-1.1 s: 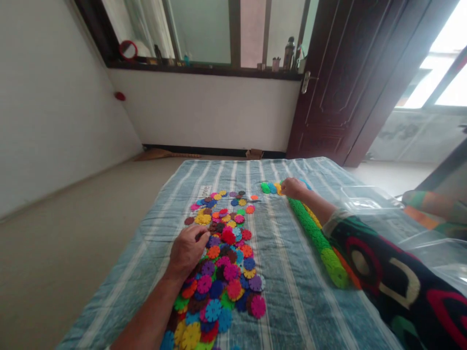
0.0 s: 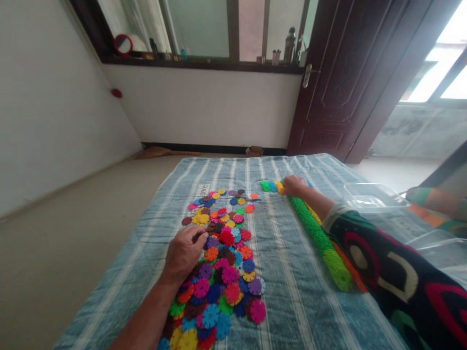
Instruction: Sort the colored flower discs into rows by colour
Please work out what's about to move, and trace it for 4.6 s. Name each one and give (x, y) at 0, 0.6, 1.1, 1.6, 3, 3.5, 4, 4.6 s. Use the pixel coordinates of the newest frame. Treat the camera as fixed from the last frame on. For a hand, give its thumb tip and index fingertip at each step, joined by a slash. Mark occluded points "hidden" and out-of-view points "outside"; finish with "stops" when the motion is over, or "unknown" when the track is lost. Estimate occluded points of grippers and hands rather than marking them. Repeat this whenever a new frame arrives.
light blue flower disc: hidden hidden hidden hidden (234, 260) (245, 250) (243, 253) (241, 256)
left hand: (205, 233)/(207, 235) (206, 233)/(207, 235) (206, 234)/(207, 234) (205, 234)/(207, 234) (236, 259)/(235, 253) (233, 255)/(232, 255) (230, 258)/(234, 257) (232, 246)/(231, 252)
right hand: (285, 192)/(285, 188) (282, 193)/(278, 188) (280, 192)/(278, 194) (279, 196)/(274, 191) (243, 260)/(240, 257) (243, 248)/(248, 249) stops

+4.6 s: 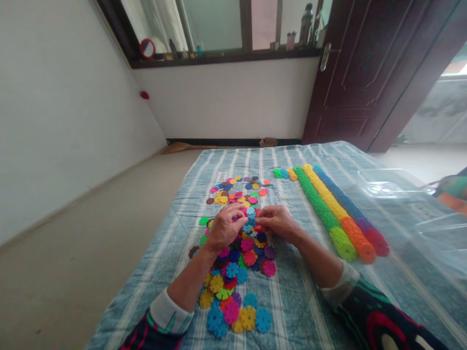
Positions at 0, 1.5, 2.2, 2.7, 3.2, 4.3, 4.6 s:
light blue flower disc: (252, 222) (285, 174) stops
left hand: (245, 218)/(245, 223) (220, 206)/(222, 207) (221, 207)/(222, 209) (222, 207)/(223, 210) (222, 209)/(225, 212) (237, 220)/(236, 218) (235, 220)/(237, 219)
right hand: (253, 221)/(258, 223) (288, 175)/(286, 174) (287, 175)/(286, 172) (287, 179)/(284, 174) (263, 197)/(264, 196) (260, 220)/(257, 220) (257, 212)/(254, 205)

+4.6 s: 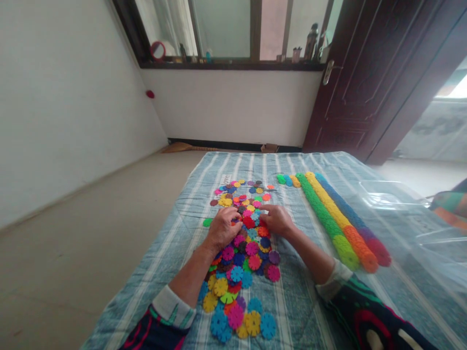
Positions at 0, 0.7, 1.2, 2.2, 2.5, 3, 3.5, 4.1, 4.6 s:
light blue flower disc: hidden hidden (251, 231) (253, 219) (262, 213) (265, 211) hidden hidden hidden
left hand: (240, 222)/(242, 222) (249, 235)/(252, 230) (249, 230)/(246, 233) (249, 218)/(249, 225) (242, 217)/(241, 223) (251, 235)/(250, 235) (254, 248)/(254, 240) (245, 257)/(246, 251) (239, 286)/(242, 274)
right hand: (262, 215)/(258, 208) (261, 215)/(259, 212) (262, 214)/(264, 214) (255, 216)/(260, 219) (262, 210)/(267, 213) stops

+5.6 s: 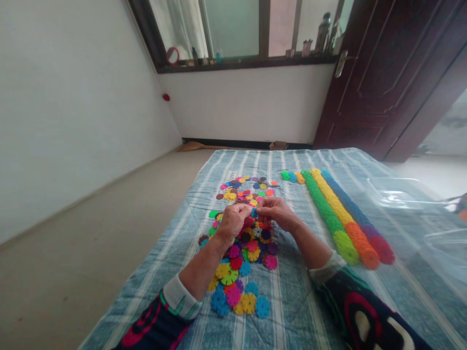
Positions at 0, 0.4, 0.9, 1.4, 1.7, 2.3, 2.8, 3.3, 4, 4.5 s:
light blue flower disc: hidden hidden (280, 197) (292, 178) (292, 178) (292, 178) (293, 180) stops
blue flower disc: (254, 213) (253, 218) (280, 198) (292, 179) (292, 179) (292, 179) (293, 181) stops
right hand: (256, 211)/(260, 213) (253, 215)/(256, 218) (279, 196)/(282, 200) (296, 179)/(295, 179) (295, 179)/(295, 179) (294, 183)/(292, 179) (284, 191)/(283, 189) (268, 231)/(270, 233) (250, 333)/(246, 300) (240, 337)/(234, 298)

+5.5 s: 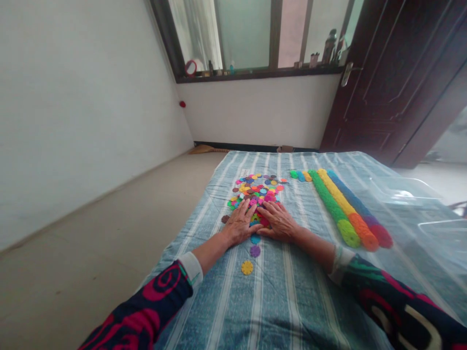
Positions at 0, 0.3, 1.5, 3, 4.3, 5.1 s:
left hand: (261, 226)/(256, 206) (262, 210)/(258, 197) (240, 228)/(238, 214) (240, 183)/(240, 183) (238, 184)/(239, 186) (239, 185)/(241, 187)
right hand: (258, 233)/(257, 209) (259, 215)/(259, 198) (242, 264)/(244, 259) (267, 192)/(266, 188) (268, 205)/(268, 200) (274, 206)/(272, 200)

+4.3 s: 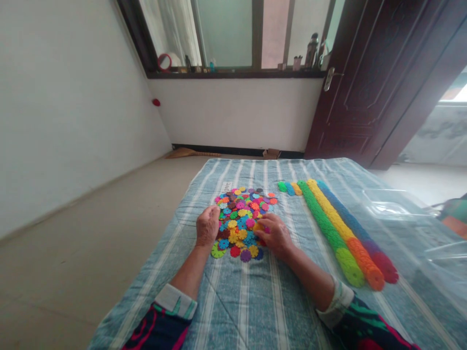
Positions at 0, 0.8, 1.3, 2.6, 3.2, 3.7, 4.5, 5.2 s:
yellow flower disc: (258, 227) (264, 230) (264, 230) (276, 225) (278, 224) (300, 190) stops
right hand: (256, 232)/(255, 225) (263, 234)/(260, 226) (264, 237)/(263, 230) (280, 219)/(282, 224) (283, 220)/(281, 224) (301, 189)/(302, 192) (300, 191)/(300, 189) (294, 194)/(290, 189)

